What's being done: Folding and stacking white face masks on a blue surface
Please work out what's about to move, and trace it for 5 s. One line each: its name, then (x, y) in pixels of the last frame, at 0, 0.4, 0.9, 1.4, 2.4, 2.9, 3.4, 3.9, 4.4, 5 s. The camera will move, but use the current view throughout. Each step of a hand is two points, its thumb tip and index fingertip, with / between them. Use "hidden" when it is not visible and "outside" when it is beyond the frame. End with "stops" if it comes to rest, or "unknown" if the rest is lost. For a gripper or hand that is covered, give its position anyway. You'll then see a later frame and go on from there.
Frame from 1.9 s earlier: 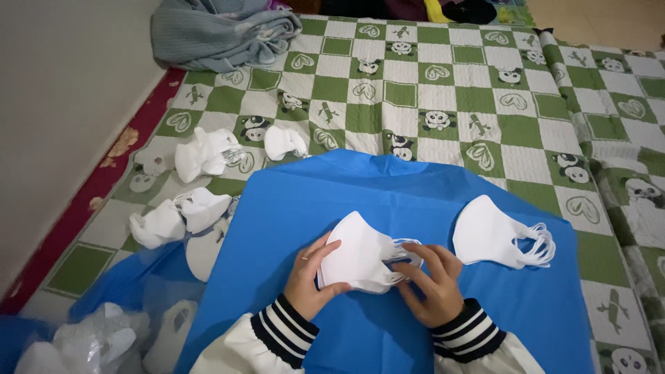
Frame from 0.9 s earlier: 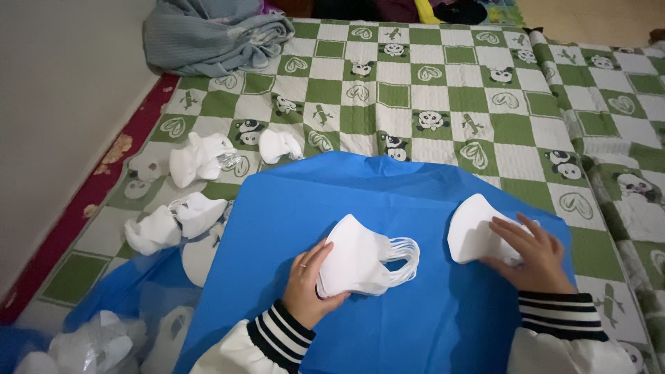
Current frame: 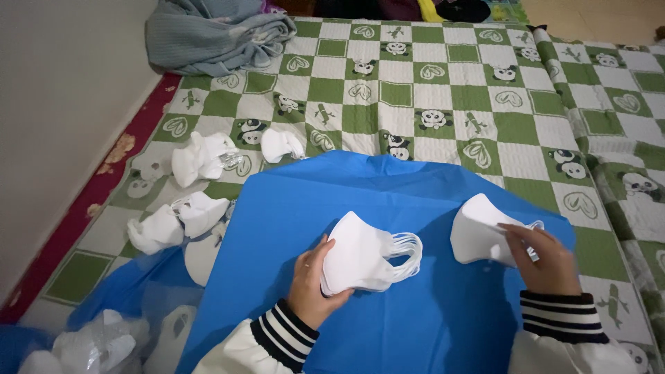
white face mask: (482, 229) (506, 216) (352, 304) (352, 324) (353, 249) stops
left hand: (353, 291)/(333, 243) (361, 295)/(335, 242) (307, 279)/(351, 269) (339, 300)/(350, 280) (339, 265)/(328, 236) (340, 263)/(334, 246) (361, 286)/(330, 235) (360, 286)/(329, 236) (360, 285)/(330, 236) (359, 283)/(340, 238)
right hand: (511, 241)/(504, 228) (537, 230)/(539, 226) (368, 354)/(354, 323) (384, 316)/(385, 265) (422, 263)/(416, 246) (420, 264)/(415, 246) (388, 281)/(396, 252) (387, 282)/(394, 261) (386, 276)/(388, 266) (384, 283)/(383, 275)

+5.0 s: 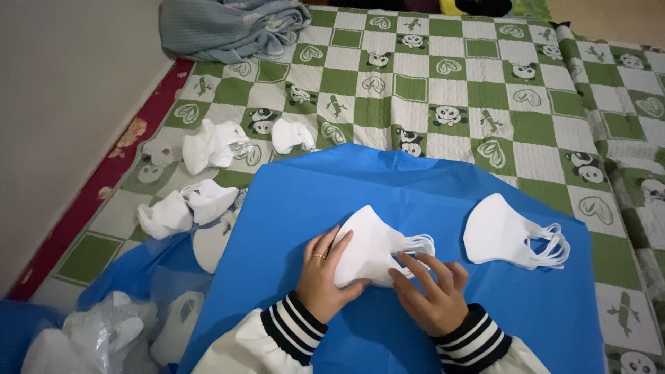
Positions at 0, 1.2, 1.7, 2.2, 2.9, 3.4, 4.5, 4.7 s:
left hand: (368, 279)/(351, 233) (359, 267)/(339, 232) (362, 271)/(342, 235) (364, 275)/(351, 241) (367, 280)/(352, 240) (368, 280)/(352, 239) (353, 263)/(355, 244) (354, 263)/(356, 244)
right hand: (394, 280)/(394, 272) (392, 286)/(398, 283) (392, 282)/(396, 275) (401, 270)/(405, 266) (420, 264)/(415, 257) (429, 261)/(423, 248) (427, 268)/(423, 258) (431, 268)/(425, 259)

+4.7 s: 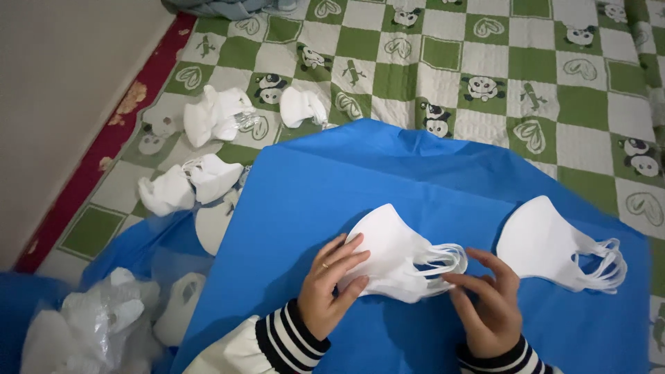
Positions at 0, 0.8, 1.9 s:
left hand: (365, 278)/(369, 253) (363, 275)/(371, 259) (359, 272)/(357, 261)
right hand: (456, 287)/(450, 275) (421, 294)/(421, 286) (431, 280)/(429, 276)

